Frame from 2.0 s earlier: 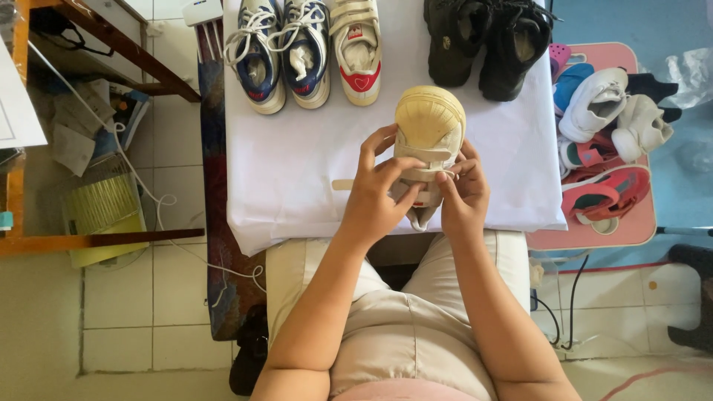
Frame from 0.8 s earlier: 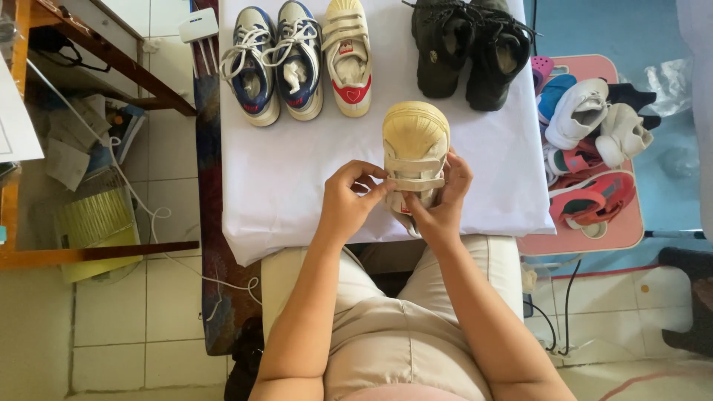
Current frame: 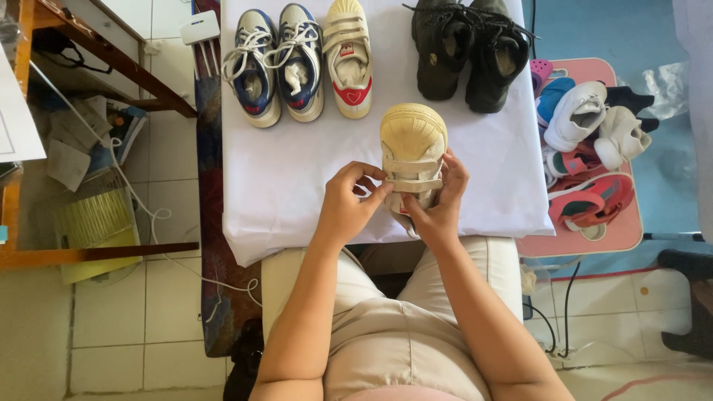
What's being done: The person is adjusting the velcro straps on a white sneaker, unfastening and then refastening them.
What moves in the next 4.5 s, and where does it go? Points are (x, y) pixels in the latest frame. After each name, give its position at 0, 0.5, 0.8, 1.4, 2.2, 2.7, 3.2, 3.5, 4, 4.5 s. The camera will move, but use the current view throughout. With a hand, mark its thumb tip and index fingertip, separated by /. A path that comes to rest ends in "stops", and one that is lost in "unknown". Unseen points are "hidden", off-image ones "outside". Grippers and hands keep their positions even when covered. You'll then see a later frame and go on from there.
white velcro sneaker with yellowed toe: (414, 167) (413, 168) (416, 166) (419, 165) (413, 149) (409, 146) (421, 145) (426, 146) (426, 148) (421, 150)
left hand: (394, 185)/(383, 179) (395, 187)/(383, 180) (397, 183)/(387, 179) (396, 198)/(384, 191) (396, 186)/(390, 174) (413, 188)/(412, 181) (410, 188)/(402, 169) (388, 174)/(350, 158) (399, 184)/(377, 186) (384, 186)/(368, 195)
right hand: (403, 193)/(445, 159) (403, 193)/(444, 159) (405, 192)/(447, 158) (406, 191)/(454, 156) (400, 190)/(445, 147) (390, 188)/(439, 148) (411, 186)/(452, 151) (407, 182)/(458, 148) (435, 197)/(457, 148) (418, 185)/(453, 150)

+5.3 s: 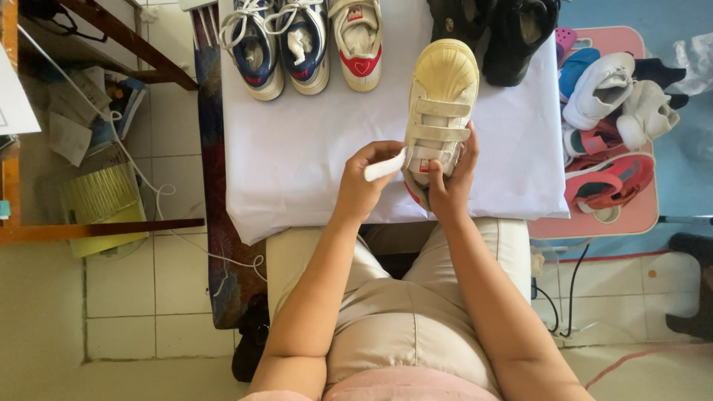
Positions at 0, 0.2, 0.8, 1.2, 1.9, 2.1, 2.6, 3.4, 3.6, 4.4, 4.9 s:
white velcro sneaker with yellowed toe: (439, 123) (439, 125) (428, 127) (419, 135) (410, 145) (411, 145) (400, 120) (401, 121) (403, 122) (409, 124) (409, 124)
left hand: (403, 165)/(400, 145) (413, 167)/(402, 147) (417, 166)/(406, 160) (418, 167)/(406, 156) (423, 168)/(408, 148) (439, 177)/(375, 132) (419, 181)/(359, 117) (419, 187)/(359, 113) (420, 188)/(362, 112) (421, 196)/(365, 115) (421, 197)/(366, 114)
right hand: (435, 161)/(474, 125) (435, 165)/(475, 126) (418, 177)/(460, 152) (400, 190)/(434, 161) (434, 147)/(441, 154) (439, 149)/(447, 158) (441, 166)/(448, 163) (453, 163)/(456, 168) (450, 162)/(454, 168) (449, 162)/(455, 168) (445, 164)/(457, 168)

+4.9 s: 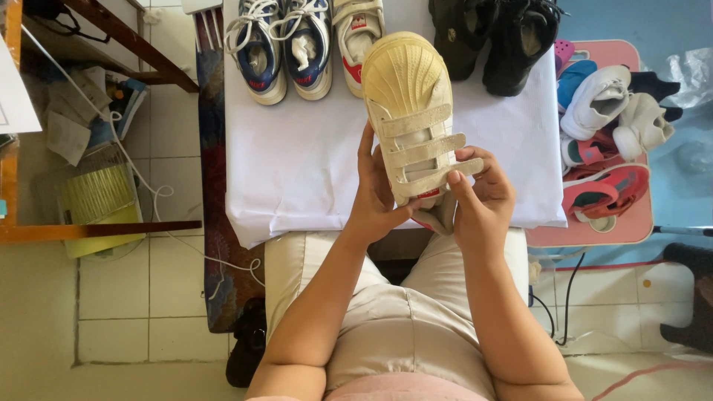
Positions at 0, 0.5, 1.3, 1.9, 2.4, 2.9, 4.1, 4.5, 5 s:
white velcro sneaker with yellowed toe: (412, 131) (407, 129) (402, 135) (409, 143) (401, 156) stops
left hand: (423, 204)/(369, 121) (419, 197)/(364, 120) (393, 153)/(367, 125) (395, 160)/(385, 139) (390, 162)/(386, 151) (391, 165)/(389, 149) (396, 155)/(394, 141) (392, 161)/(390, 142) (383, 153)/(379, 147)
right hand: (447, 172)/(459, 176) (437, 183)/(455, 133) (423, 175)/(430, 145) (424, 174)/(435, 155) (421, 177)/(441, 151) (432, 145)/(436, 148) (419, 147)/(422, 143) (410, 156)/(414, 149) (415, 155)/(415, 144)

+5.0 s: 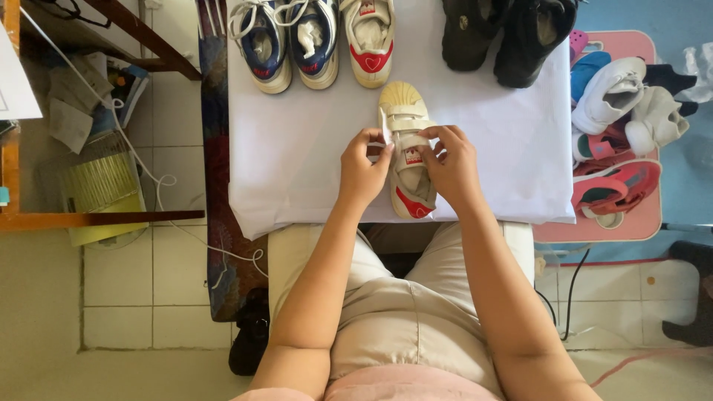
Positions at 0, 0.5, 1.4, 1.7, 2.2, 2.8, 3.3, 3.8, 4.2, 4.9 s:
left hand: (389, 145)/(385, 140) (395, 147)/(387, 137) (402, 153)/(400, 142) (402, 156)/(398, 146) (402, 154)/(398, 146) (406, 155)/(397, 145) (409, 156)/(397, 143) (408, 154)/(405, 145) stops
right hand: (422, 148)/(422, 137) (420, 150)/(421, 138) (438, 131)/(438, 145) (438, 133)/(438, 148) (436, 137)/(436, 150) (434, 140)/(446, 146) (426, 152)/(427, 140) (425, 151)/(424, 129) (422, 148)/(419, 140) (424, 150)/(434, 144)

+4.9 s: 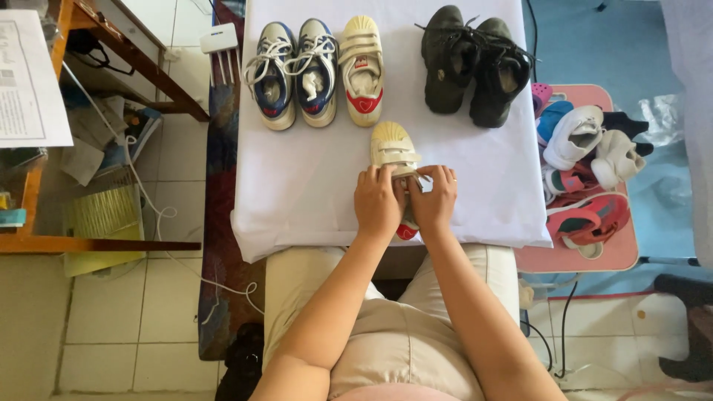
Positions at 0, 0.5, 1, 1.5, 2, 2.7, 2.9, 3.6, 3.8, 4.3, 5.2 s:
white velcro sneaker with yellowed toe: (398, 176) (402, 178) (403, 179) (402, 178) (402, 179) (416, 160) (410, 160) (406, 167) stops
left hand: (395, 183)/(394, 172) (395, 183)/(394, 179) (400, 180)/(404, 171) (396, 179)/(399, 174) (395, 180)/(395, 174) (395, 191)/(388, 171) (405, 192)/(392, 170) (409, 180)/(404, 171) (395, 171)/(392, 161) (378, 169)/(367, 150) (405, 173)/(404, 166)
right hand: (412, 178)/(420, 173) (414, 184)/(422, 184) (414, 181)/(419, 177) (413, 181)/(420, 181) (410, 182)/(420, 186) (402, 198)/(453, 170) (403, 197)/(450, 173) (400, 203)/(447, 181) (397, 207)/(446, 182) (406, 205)/(454, 182) (401, 209)/(448, 184)

